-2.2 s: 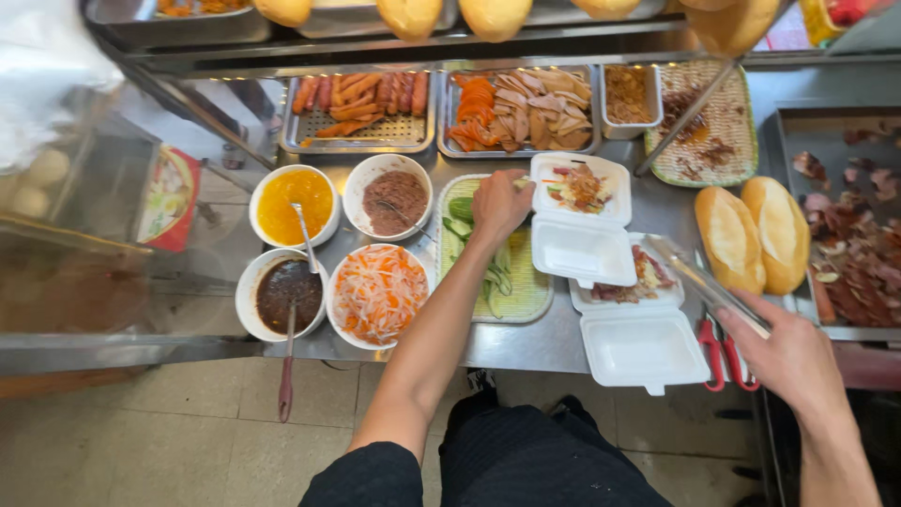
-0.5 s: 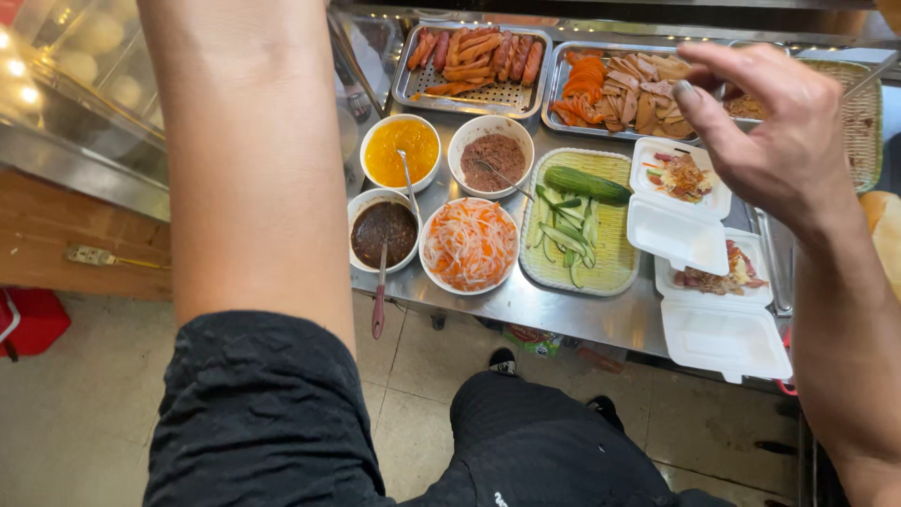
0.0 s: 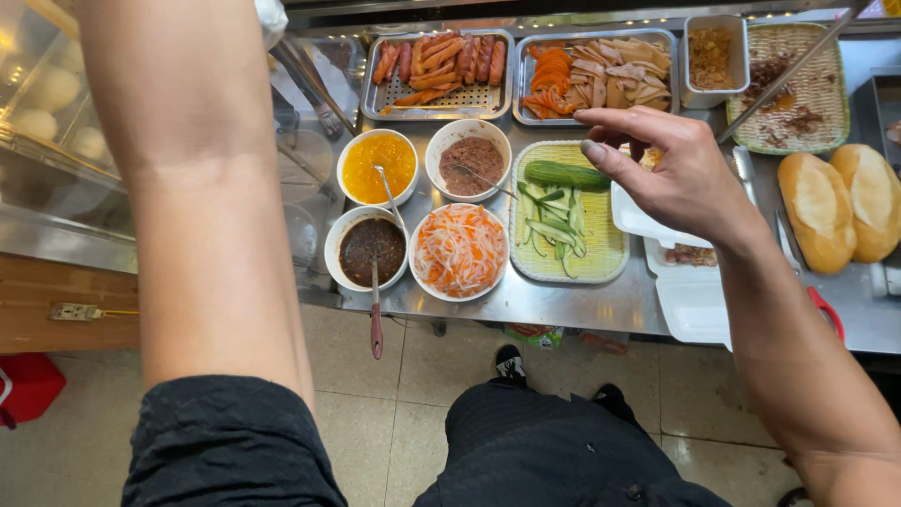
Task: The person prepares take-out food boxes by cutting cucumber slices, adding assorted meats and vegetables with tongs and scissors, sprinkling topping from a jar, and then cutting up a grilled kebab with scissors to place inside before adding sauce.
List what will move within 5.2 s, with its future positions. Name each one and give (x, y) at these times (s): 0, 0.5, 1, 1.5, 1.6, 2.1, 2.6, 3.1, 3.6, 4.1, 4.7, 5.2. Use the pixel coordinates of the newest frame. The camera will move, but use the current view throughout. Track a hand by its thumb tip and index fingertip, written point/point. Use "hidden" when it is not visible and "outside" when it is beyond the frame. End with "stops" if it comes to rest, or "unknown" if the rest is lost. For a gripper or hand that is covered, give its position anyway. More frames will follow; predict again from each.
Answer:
clear plastic jar of orange topping: hidden (578, 140) (724, 344) (606, 374) (620, 378) (652, 372) (641, 365) (646, 330) (656, 273) (657, 278) (662, 284) (633, 229)
pink jar lid: hidden hidden (732, 265) (812, 258) (820, 274) (845, 297) stops
small white plastic spoon: hidden hidden hidden (707, 462) (707, 462) (721, 434) (725, 420) (753, 393) (848, 280) (817, 254) (768, 313) (722, 212)
right hand: (590, 153)/(582, 114) (788, 174)/(790, 84) (750, 350)/(743, 224) (791, 248)/(813, 221) (790, 265)/(845, 259) (666, 365)/(669, 352) (672, 361)/(675, 350) (698, 339)/(693, 331) (820, 240)/(810, 244) (769, 258)/(773, 256) (728, 305)/(725, 296) (730, 190)/(724, 201)

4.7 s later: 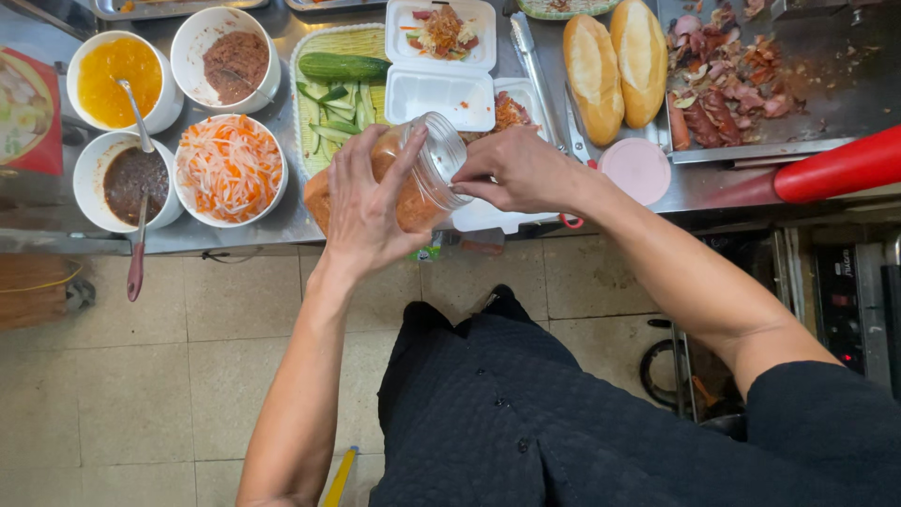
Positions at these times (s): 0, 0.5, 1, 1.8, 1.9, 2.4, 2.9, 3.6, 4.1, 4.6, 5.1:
metal tongs: (538, 79) (538, 79) (538, 79) (538, 79) (538, 79) (538, 79) (538, 79) (538, 79) (538, 79) (538, 79) (572, 68)
clear plastic jar of orange topping: (390, 179) (353, 124) (329, 65) (399, 110) (405, 124) (517, 185) (774, 319) outside hidden hidden hidden
pink jar lid: (633, 172) (633, 172) (633, 172) (618, 156) (613, 153) (650, 159) (752, 278) outside hidden hidden hidden
small white plastic spoon: (443, 186) (397, 85) outside (422, 117) (422, 117) (422, 117) hidden hidden hidden hidden hidden
left hand: (428, 233)/(420, 129) (393, 175)/(344, 66) (377, 118)/outside (421, 176)/(336, 56) (425, 185)/(336, 71) (507, 243)/(471, 97) (724, 370)/(863, 210) outside outside (663, 187)/(644, 179) (580, 227)/(580, 204)
right hand: (460, 188)/(461, 181) (445, 64)/(451, 78) outside (586, 151)/(603, 81) (606, 195)/(616, 102) (652, 220)/(691, 112) (755, 353)/outside outside unknown

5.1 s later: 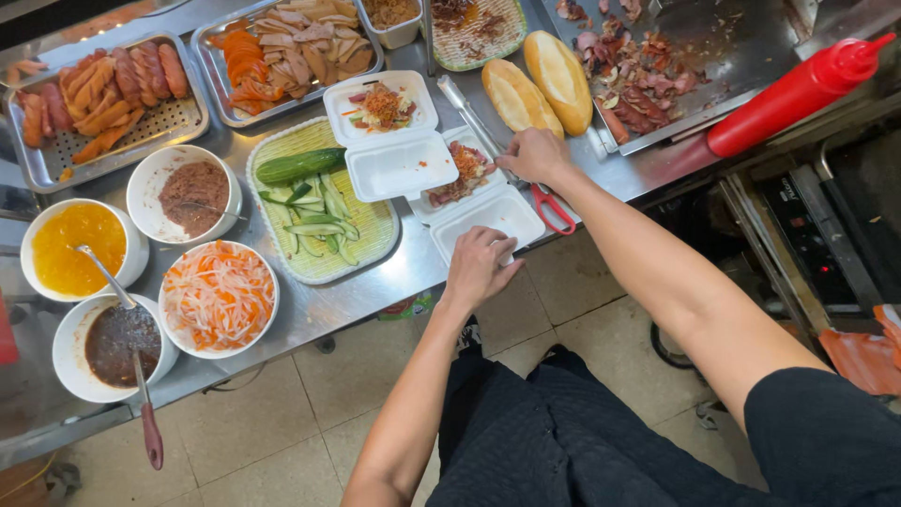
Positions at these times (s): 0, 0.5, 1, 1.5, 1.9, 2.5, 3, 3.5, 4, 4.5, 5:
metal tongs: (476, 124) (498, 133) (525, 134) (594, 148) (787, 115) outside (846, 289) (874, 184) (837, 315) outside (547, 165)
white foam take-out box: (390, 135) (403, 133) (399, 137) (347, 98) (301, 113) (326, 93) stops
ridged grilled bread: hidden hidden hidden hidden hidden hidden hidden outside (840, 247) outside (552, 71)
sandwich press lid with handle: (880, 211) (880, 211) (880, 211) (880, 211) (880, 211) (880, 211) outside outside outside outside (893, 233)
left hand: (519, 264)/(513, 244) (347, 132)/(338, 133) (345, 132)/(349, 137) (296, 107)/(297, 109) (260, 101)/(262, 112) (874, 219)/(874, 201) (841, 189)/(845, 168) outside (866, 156)/(860, 141) (855, 244)/(839, 232) (591, 190)/(593, 177)
right hand: (501, 161)/(513, 157) (518, 164)/(530, 166) (534, 162)/(540, 166) (606, 193)/(606, 189) (789, 188)/(804, 169) outside (882, 317)/(855, 308) (886, 201)/(872, 196) (885, 354)/(861, 343) outside (645, 222)/(626, 206)

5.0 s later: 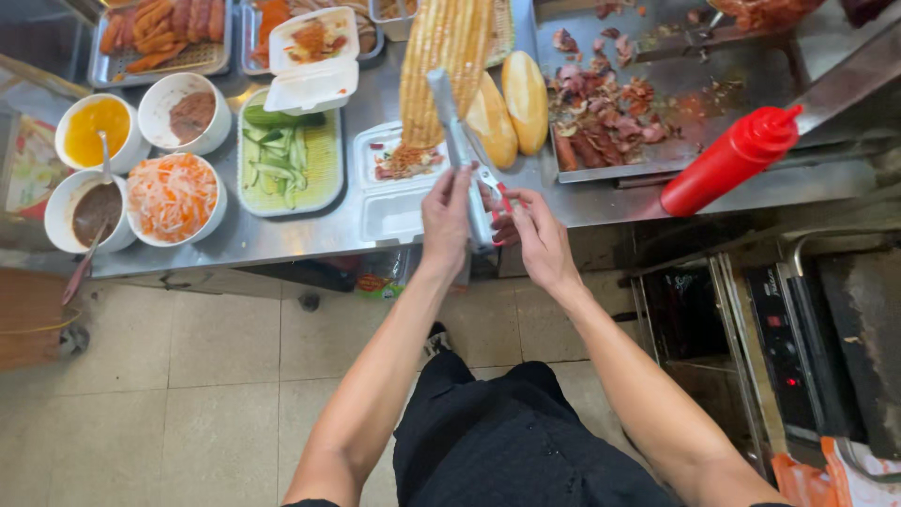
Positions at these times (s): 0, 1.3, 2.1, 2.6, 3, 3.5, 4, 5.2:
metal tongs: (460, 155) (259, 118) (299, 132) (261, 154) (322, 229) (331, 248) (328, 245) (361, 250)
red-handled scissors: (493, 190) (490, 167) (424, 193) (450, 220) (429, 240) (422, 257) (426, 263) (426, 255)
ridged grilled bread: (443, 63) (340, 96) (349, 134) (298, 124) (354, 196) (358, 209) (349, 208) (378, 215)
left hand: (464, 171)/(478, 165) (249, 126)/(269, 142) (288, 135)/(310, 152) (259, 153)/(285, 164) (318, 228)/(338, 234) (325, 242)/(346, 249) (326, 241)/(347, 248) (358, 243)/(375, 256)
right hand: (518, 215)/(508, 199) (480, 188)/(478, 173) (412, 202)/(406, 207) (435, 224)/(434, 230) (416, 241)/(415, 258) (411, 258)/(408, 276) (418, 263)/(414, 283) (408, 256)/(413, 278)

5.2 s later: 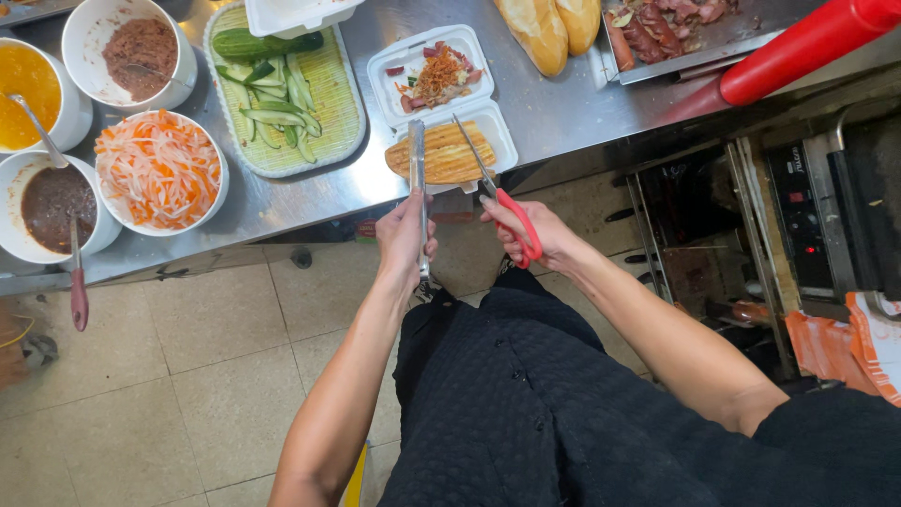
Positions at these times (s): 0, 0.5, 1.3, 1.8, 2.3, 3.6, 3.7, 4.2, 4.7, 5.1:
metal tongs: (420, 197) (410, 185) (382, 152) (397, 143) (429, 167) (418, 178) (409, 175) (426, 187) (422, 182) (409, 147)
red-handled scissors: (497, 194) (483, 203) (513, 189) (509, 189) (509, 202) (494, 197) (491, 210) (463, 203) (501, 188) (531, 112)
ridged grilled bread: (434, 154) (419, 144) (425, 142) (438, 145) (452, 131) (433, 148) (421, 145) (458, 155) stops
left hand: (417, 190)/(433, 201) (406, 179)/(426, 190) (382, 156)/(398, 169) (392, 141)/(403, 157) (425, 162)/(445, 166) (415, 171)/(434, 179) (407, 169)/(427, 176) (426, 183)/(444, 189) (431, 183)/(439, 200) (420, 176)/(412, 180)
right hand: (486, 199)/(483, 221) (476, 211)/(473, 233) (515, 207)/(505, 213) (509, 209)/(512, 219) (509, 208)/(492, 222) (490, 207)/(482, 225) (490, 215)/(479, 235) (462, 209)/(458, 234) (502, 193)/(491, 212) (535, 139)/(564, 103)

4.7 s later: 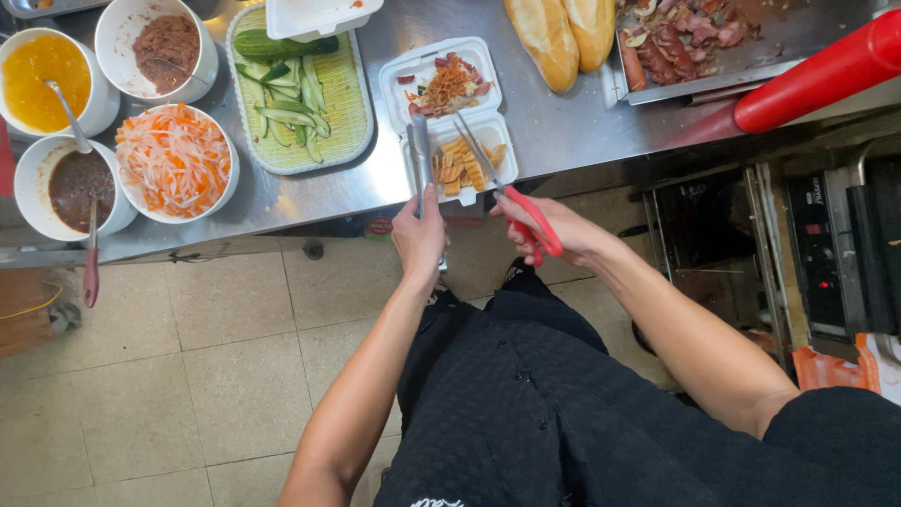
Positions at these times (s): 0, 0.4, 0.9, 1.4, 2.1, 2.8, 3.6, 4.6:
metal tongs: (425, 183) (412, 148) (417, 188) (393, 160) (707, 102) (869, 247) outside (837, 328)
red-handled scissors: (507, 192) (542, 117) (575, 207) (575, 176) (529, 138) (529, 138) (529, 138) hidden
ridged grilled bread: hidden hidden hidden hidden hidden hidden outside (887, 242)
sandwich press lid with handle: (877, 237) (877, 237) (877, 237) (877, 237) (877, 237) outside outside (891, 195)
left hand: (433, 184)/(442, 201) (421, 178)/(415, 181) (412, 210)/(399, 198) (391, 184)/(384, 179) (709, 116)/(710, 128) (877, 153)/(890, 133) outside (794, 174)/(803, 163)
right hand: (501, 198)/(492, 216) (541, 144)/(572, 110) (577, 233)/(583, 195) (570, 204)/(592, 161) (741, 157)/(699, 147) (872, 277)/(847, 267) (894, 248)/(879, 242) (846, 373)/(837, 358)

